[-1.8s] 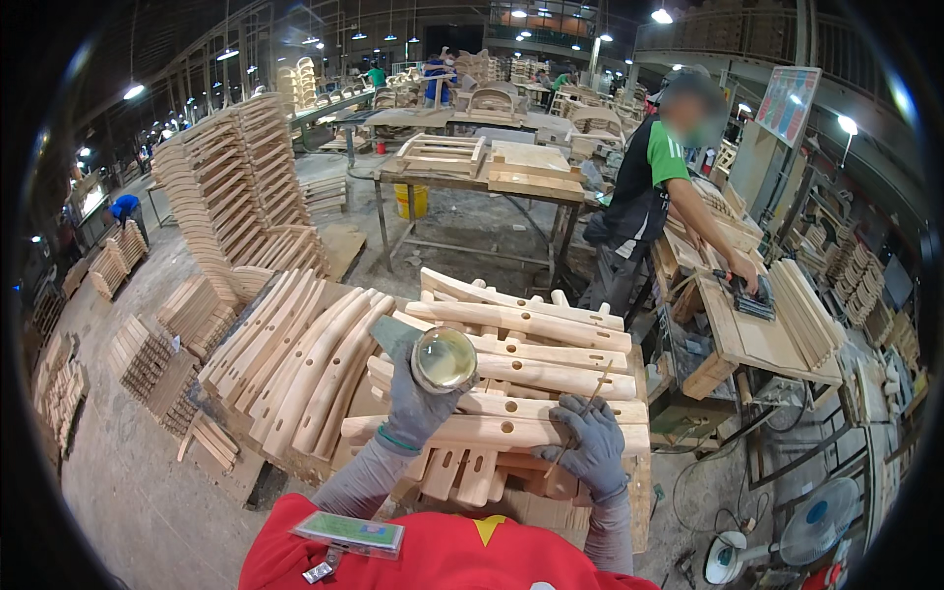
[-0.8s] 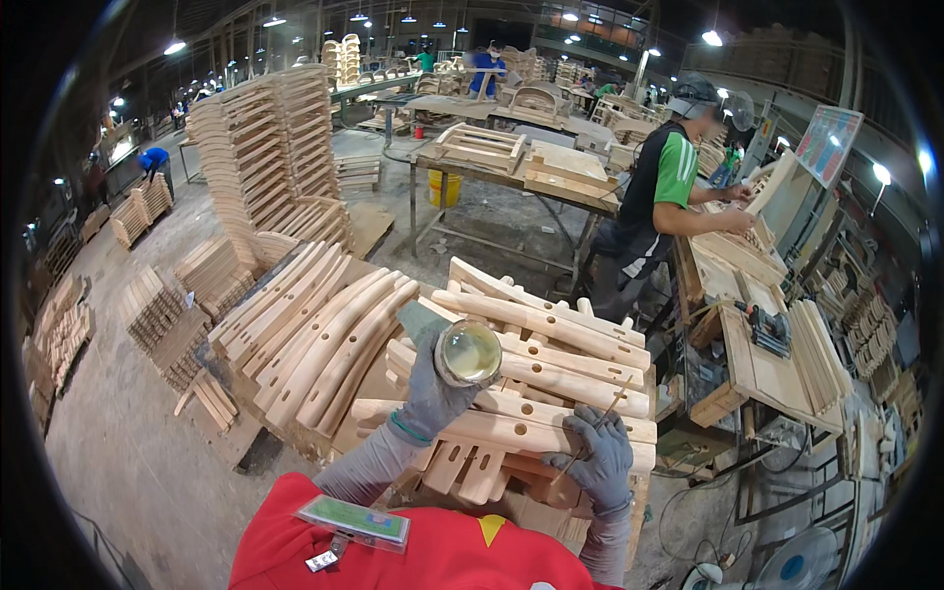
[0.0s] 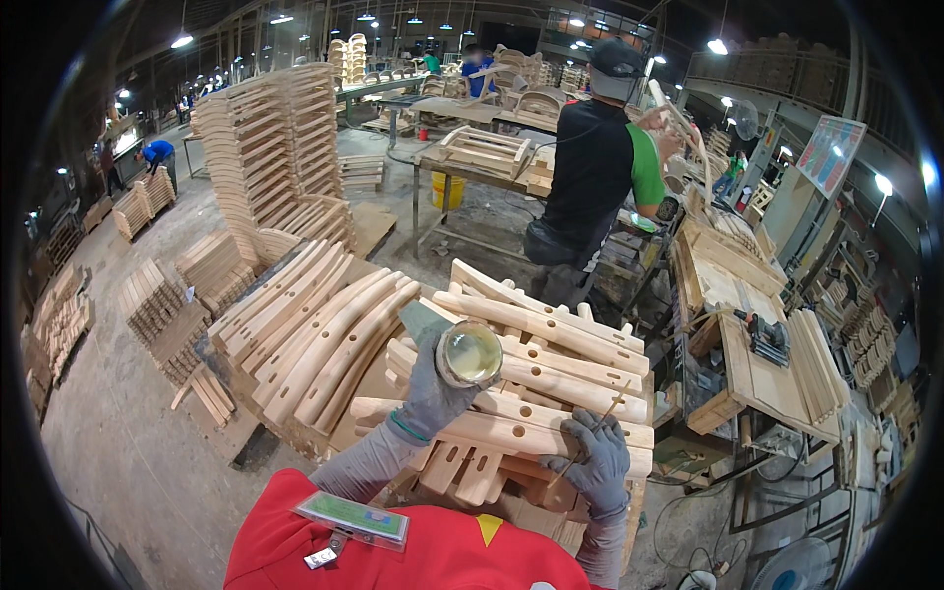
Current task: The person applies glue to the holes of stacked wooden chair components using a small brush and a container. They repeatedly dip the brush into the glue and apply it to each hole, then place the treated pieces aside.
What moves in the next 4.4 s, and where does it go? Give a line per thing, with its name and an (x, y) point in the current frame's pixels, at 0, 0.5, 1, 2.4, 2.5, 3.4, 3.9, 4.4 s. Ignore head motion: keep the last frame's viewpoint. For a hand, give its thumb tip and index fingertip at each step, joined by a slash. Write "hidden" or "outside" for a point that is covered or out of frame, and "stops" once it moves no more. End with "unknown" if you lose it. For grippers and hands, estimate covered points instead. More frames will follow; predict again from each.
thin glue brush stick: (588, 435) (589, 435) (590, 434) (548, 420) stops
right hand: (545, 459)/(570, 424) (546, 458)/(570, 425) (545, 459)/(569, 421) (509, 455)/(533, 405) stops

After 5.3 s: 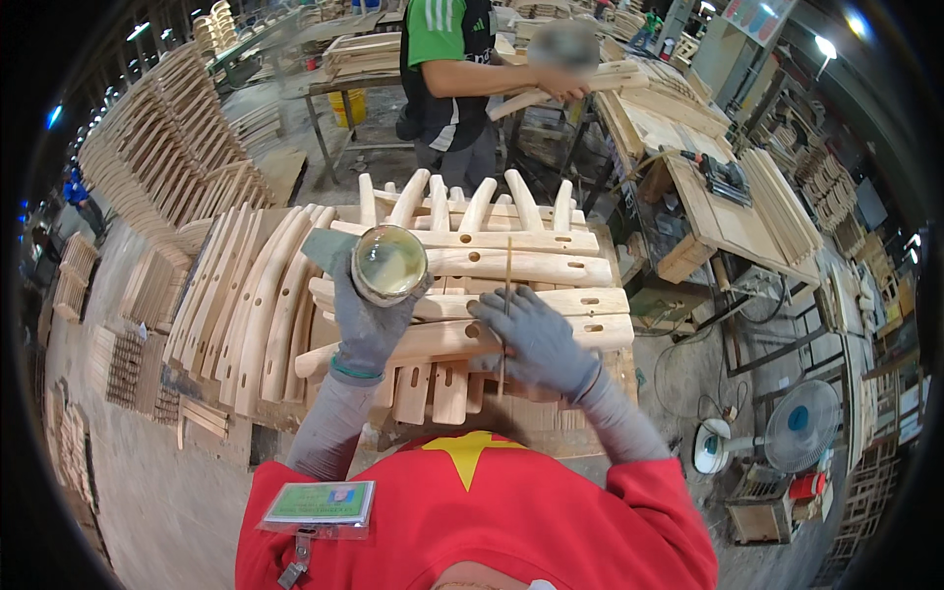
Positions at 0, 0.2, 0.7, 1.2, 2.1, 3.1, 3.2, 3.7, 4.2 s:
glue cup with gray-green blade: (385, 265) (385, 261) (270, 272) (219, 310) (166, 374) (369, 328) (376, 321) (399, 310) (389, 314)
thin glue brush stick: (506, 317) (515, 259) (501, 201) (477, 300) (487, 263) (455, 367) (449, 394) (485, 399) (513, 381)
curved wooden rail with holes: (465, 239) (469, 234) (474, 192) stops
curved wooden rail with holes: (474, 263) (476, 258) (480, 213) stops
curved wooden rail with holes: (462, 305) (462, 305) (462, 305) (448, 304) (435, 246) (476, 250) stops
curved wooden rail with holes: (470, 338) (470, 338) (470, 338) (470, 337) (440, 272) (477, 274) stops
left hand: (342, 252)/(382, 233) (343, 249)/(381, 231) (301, 268)/(275, 240) (190, 313)/(217, 277) (148, 381)/(158, 339) (316, 318)/(352, 284) (317, 315)/(352, 280) (344, 313)/(393, 278) (335, 320)/(367, 277)
right hand: (480, 347)/(483, 300) (494, 280)/(498, 236) (493, 234)/(491, 197) (480, 351)/(457, 291) (467, 275)/(463, 245) (449, 380)/(450, 363) (457, 408)/(446, 398) (460, 398)/(472, 385) (482, 393)/(488, 374)

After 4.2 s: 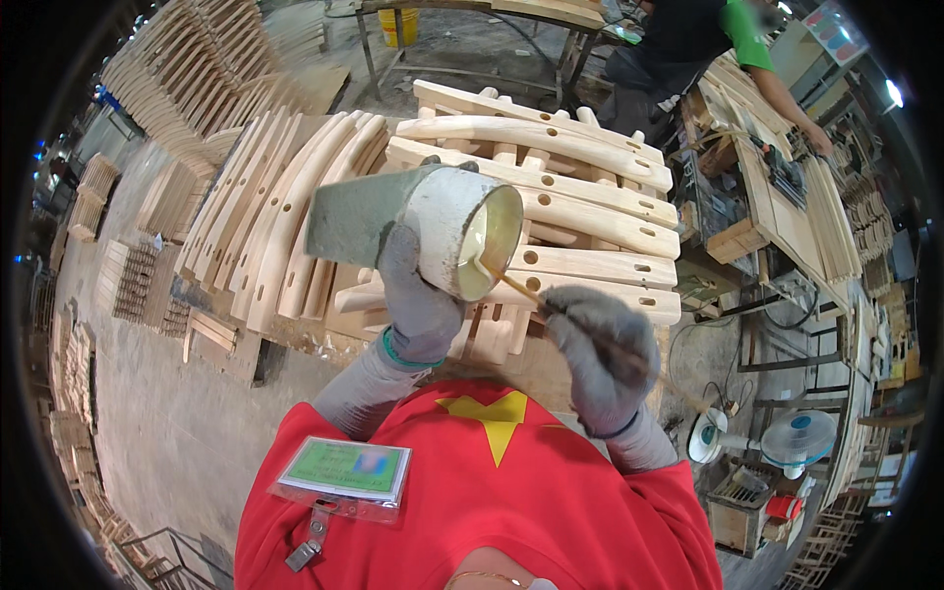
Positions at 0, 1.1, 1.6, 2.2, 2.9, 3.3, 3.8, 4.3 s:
glue cup with gray-green blade: (457, 230) (437, 212) (417, 210) (440, 199) (464, 200) (464, 200) (432, 195) (440, 193)
thin glue brush stick: (590, 330) (619, 159) (572, 148) (602, 162) (616, 286) (604, 223) (573, 131) (572, 129)
left hand: (390, 229)/(435, 183) (403, 205)/(411, 175) (426, 226)/(378, 184) (383, 189)/(423, 165) (405, 192)/(436, 157) (422, 183)/(444, 158) (421, 189)/(412, 160) (456, 215)/(410, 161)
right hand: (550, 338)/(566, 317) (595, 170)/(593, 168) (548, 161)/(562, 161) (579, 171)/(580, 165) (589, 299)/(605, 274) (610, 210)/(611, 204) (554, 139)/(562, 143) (548, 142)/(560, 140)

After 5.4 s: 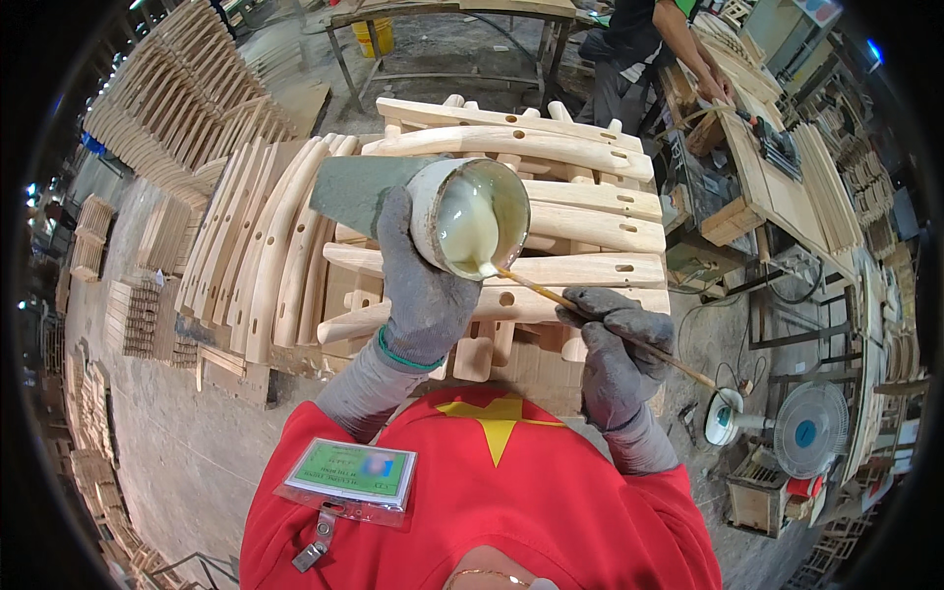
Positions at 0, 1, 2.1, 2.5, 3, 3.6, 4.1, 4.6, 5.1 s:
glue cup with gray-green blade: (463, 217) (454, 218) (446, 220) (456, 217) (460, 221) (479, 228) (484, 229) (470, 229) (468, 225)
thin glue brush stick: (608, 329) (691, 191) (656, 165) (675, 202) (590, 322) (595, 312) (709, 231) (691, 211) (666, 189)
left hand: (390, 206)/(433, 173) (403, 203)/(435, 181) (392, 204)/(426, 181) (392, 202)/(430, 171) (395, 216)/(430, 183) (504, 259)/(447, 208) (467, 225)/(467, 199) (466, 229)/(448, 196) (473, 233)/(446, 191)
right hand: (584, 331)/(609, 317) (680, 181)/(681, 182) (640, 160)/(649, 167) (668, 210)/(674, 192) (561, 336)/(577, 321) (582, 321)/(589, 298) (692, 217)/(682, 214) (682, 200)/(682, 204) (641, 194)/(648, 190)

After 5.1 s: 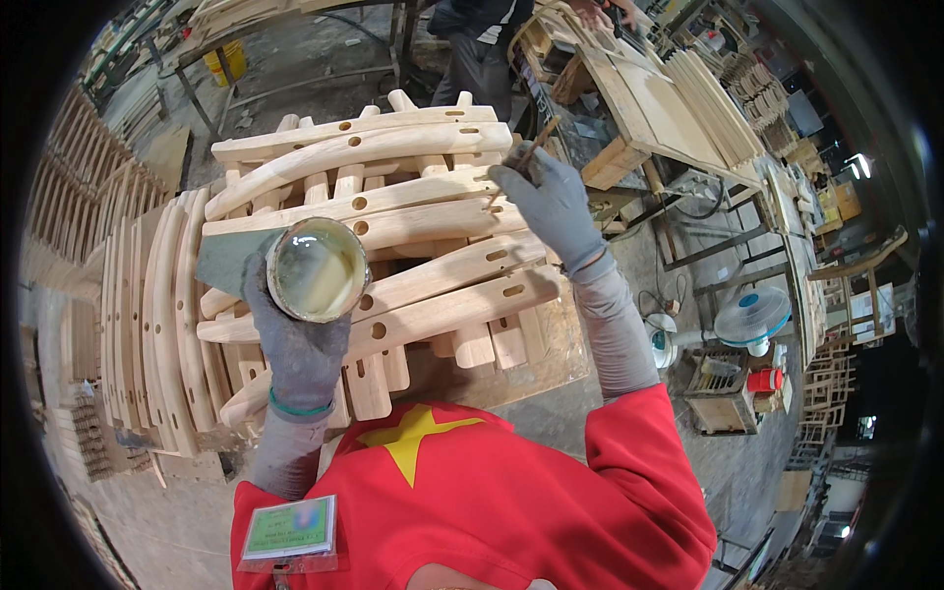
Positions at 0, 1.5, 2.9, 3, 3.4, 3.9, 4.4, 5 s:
glue cup with gray-green blade: (313, 270) (303, 281) (307, 280) (305, 280) (314, 281) (336, 295) (333, 287) (304, 288)
thin glue brush stick: (525, 159) (488, 354) (551, 218) (534, 218) (536, 208) (526, 339) (482, 387) (599, 254)
left hand: (318, 279)/(282, 240) (246, 306)/(266, 245) (254, 290)/(269, 251) (256, 291)/(267, 252) (286, 298)/(265, 259) (371, 323)/(269, 282) (341, 313)/(256, 283) (250, 292)/(271, 259)
right hand: (496, 173)/(506, 165) (470, 363)/(490, 345) (525, 218)/(534, 217) (510, 226)/(522, 221) (501, 223)/(514, 221) (505, 344)/(507, 319) (471, 397)/(476, 386) (581, 246)/(578, 248)

